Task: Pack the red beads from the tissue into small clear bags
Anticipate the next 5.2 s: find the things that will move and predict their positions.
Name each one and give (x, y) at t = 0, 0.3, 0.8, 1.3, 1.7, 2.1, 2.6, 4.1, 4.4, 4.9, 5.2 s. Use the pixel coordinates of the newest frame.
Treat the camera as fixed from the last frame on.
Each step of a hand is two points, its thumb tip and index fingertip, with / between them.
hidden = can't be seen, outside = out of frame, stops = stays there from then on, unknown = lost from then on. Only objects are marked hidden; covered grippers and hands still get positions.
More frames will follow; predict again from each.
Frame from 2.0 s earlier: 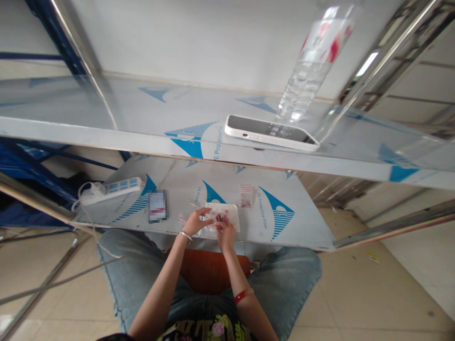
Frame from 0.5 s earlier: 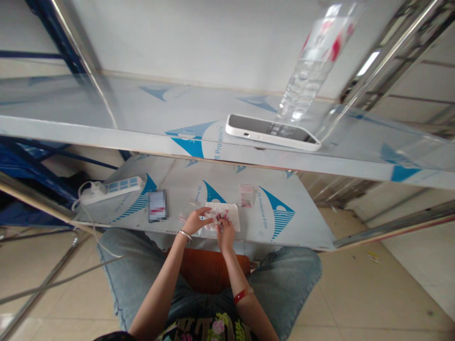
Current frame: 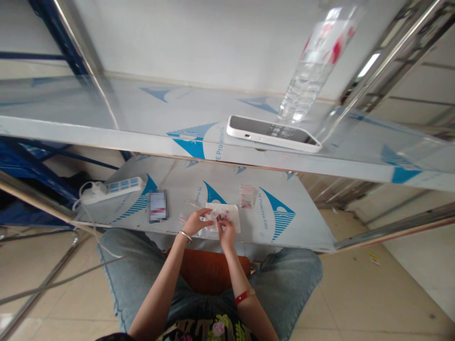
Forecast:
small clear zip bag: (214, 216) (215, 218) (213, 216) (207, 216) (210, 214) (205, 215) (202, 215) (212, 226) stops
left hand: (213, 223)/(213, 212) (214, 225)/(215, 213) (212, 221)/(211, 211) (208, 216)/(206, 208) (208, 216)/(205, 207) (208, 217)/(210, 206) (207, 215)/(206, 206) (207, 215)/(206, 216) (209, 215)/(208, 217) (211, 221)/(211, 223) (211, 221)/(212, 223)
right hand: (220, 223)/(219, 223) (223, 214)/(222, 214) (224, 217)/(222, 216) (215, 213)/(215, 214) (218, 204)/(218, 205) (211, 210)/(210, 213) (205, 214)/(206, 213) (222, 219)/(220, 219) (225, 221)/(223, 220) (223, 223)/(222, 222) (220, 223)/(220, 222)

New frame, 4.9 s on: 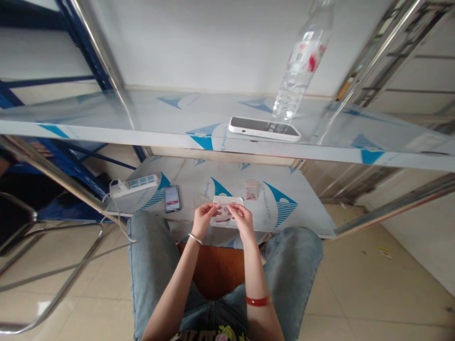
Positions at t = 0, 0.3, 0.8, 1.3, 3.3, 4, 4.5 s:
small clear zip bag: (223, 212) (221, 211) (218, 214) (217, 212) (248, 191) stops
right hand: (229, 206)/(228, 206) (227, 207)/(227, 207) (224, 208)/(222, 208) (222, 208)/(221, 207) (254, 192)/(252, 190) (252, 191)/(259, 187) (262, 201)/(264, 200)

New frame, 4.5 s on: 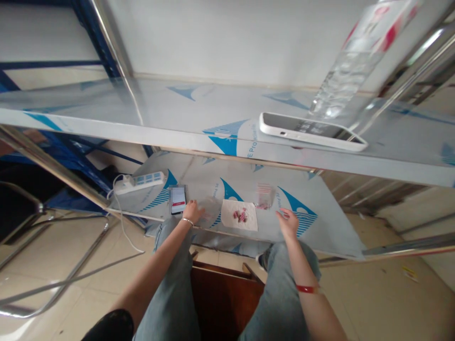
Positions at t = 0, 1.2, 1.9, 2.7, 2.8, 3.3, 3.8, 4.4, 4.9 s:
small clear zip bag: (204, 210) (222, 224) (229, 223) stops
left hand: (204, 208)/(198, 203) (224, 218)/(222, 223) (224, 231)/(231, 216) (227, 226)/(229, 221) (227, 226)/(230, 221) (227, 225)/(230, 220) (227, 226)/(232, 222) (226, 225)/(230, 221) (226, 224)/(226, 226)
right hand: (277, 210)/(280, 209) (220, 230)/(222, 228) (228, 225)/(230, 223) (232, 223)/(229, 226) (232, 223)/(229, 226) (232, 225)/(227, 222) (231, 225)/(228, 226) stops

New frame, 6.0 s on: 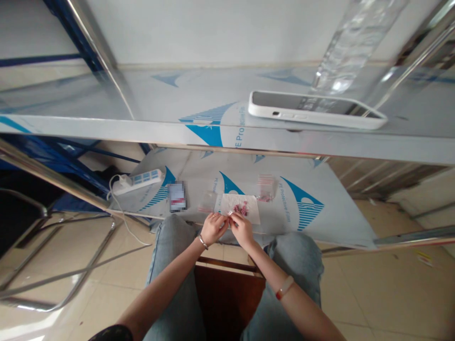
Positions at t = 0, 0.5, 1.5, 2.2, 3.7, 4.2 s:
small clear zip bag: (227, 219) (225, 211) (224, 201) stops
left hand: (227, 221)/(228, 222) (227, 224)/(228, 200) (229, 204)/(225, 194) (231, 203)/(232, 198) (229, 199)/(233, 200) (227, 197)/(232, 199)
right hand: (231, 218)/(225, 213) (229, 217)/(228, 206) (234, 209)/(234, 210) (235, 195)/(235, 196) (234, 196)/(232, 197) (239, 210)/(239, 210)

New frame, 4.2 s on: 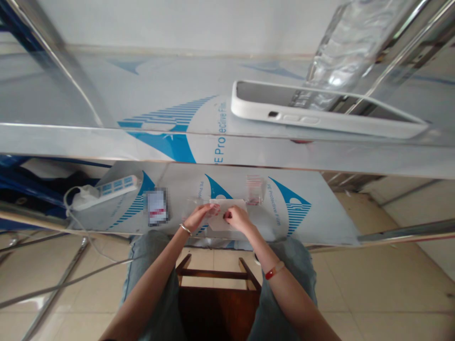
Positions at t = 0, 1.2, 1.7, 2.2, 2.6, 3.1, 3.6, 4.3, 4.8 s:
right hand: (228, 217)/(228, 218) (227, 213)/(227, 213) (227, 226)/(225, 227) (222, 203)/(221, 205) (223, 204)/(221, 209) (227, 216)/(227, 217) (226, 214)/(226, 216) (219, 206)/(219, 207) (227, 216)/(227, 215)

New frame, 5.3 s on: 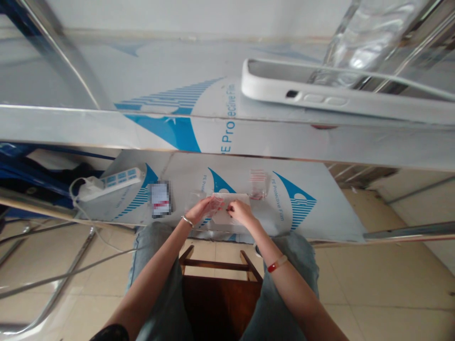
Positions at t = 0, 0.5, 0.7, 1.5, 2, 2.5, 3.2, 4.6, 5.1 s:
right hand: (229, 211)/(229, 212) (228, 207)/(228, 208) (229, 200)/(229, 199) (222, 201)/(222, 201) (224, 201)/(224, 200) (225, 202)/(225, 199) (223, 199)/(223, 201) (220, 202)/(219, 207) (218, 202)/(215, 205)

